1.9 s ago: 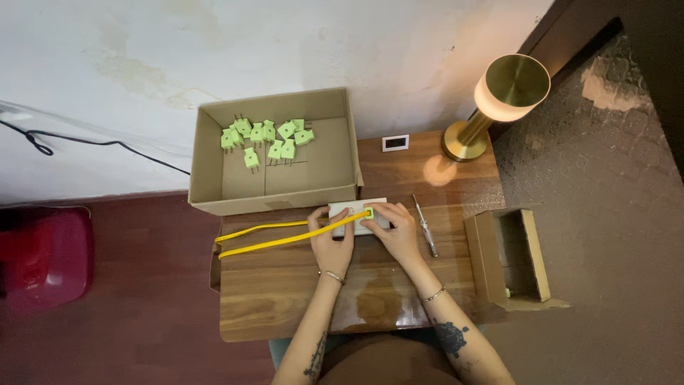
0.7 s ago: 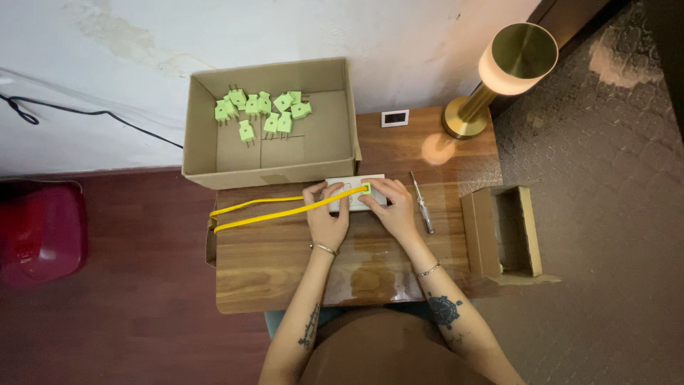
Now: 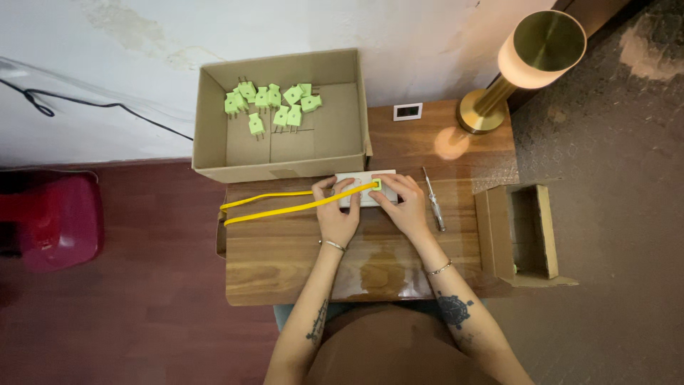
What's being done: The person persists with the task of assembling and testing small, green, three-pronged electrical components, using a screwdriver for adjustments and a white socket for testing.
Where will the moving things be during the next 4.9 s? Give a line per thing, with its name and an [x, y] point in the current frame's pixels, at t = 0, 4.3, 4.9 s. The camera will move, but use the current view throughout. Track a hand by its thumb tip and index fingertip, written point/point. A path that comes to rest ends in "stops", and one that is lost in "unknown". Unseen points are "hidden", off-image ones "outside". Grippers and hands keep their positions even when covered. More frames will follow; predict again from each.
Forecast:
right hand: [371, 192]/[373, 176] outside [416, 191]/[394, 182]

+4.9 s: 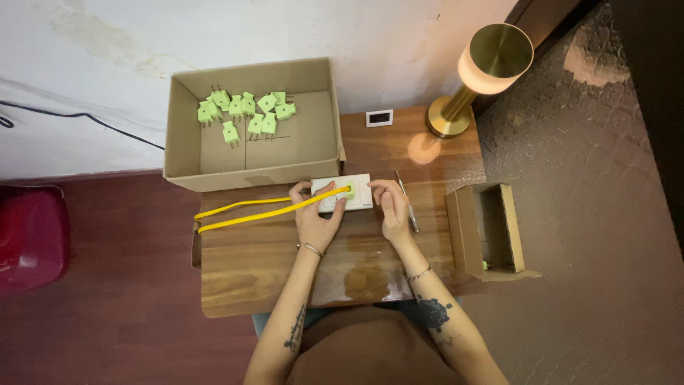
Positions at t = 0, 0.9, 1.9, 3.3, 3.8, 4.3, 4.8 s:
right hand: [389, 193]/[368, 185] [367, 199]/[365, 182] [366, 199]/[367, 182] [364, 200]/[368, 179] [362, 202]/[364, 185] [365, 200]/[365, 184] [386, 202]/[369, 182]

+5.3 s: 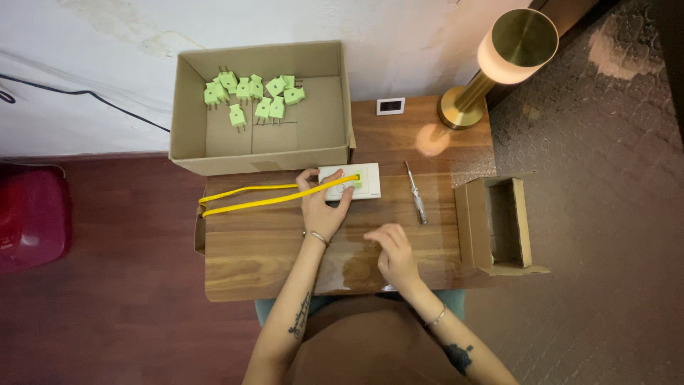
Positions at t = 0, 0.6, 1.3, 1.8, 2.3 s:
right hand: [387, 242]/[364, 237] [363, 256]/[344, 264] stops

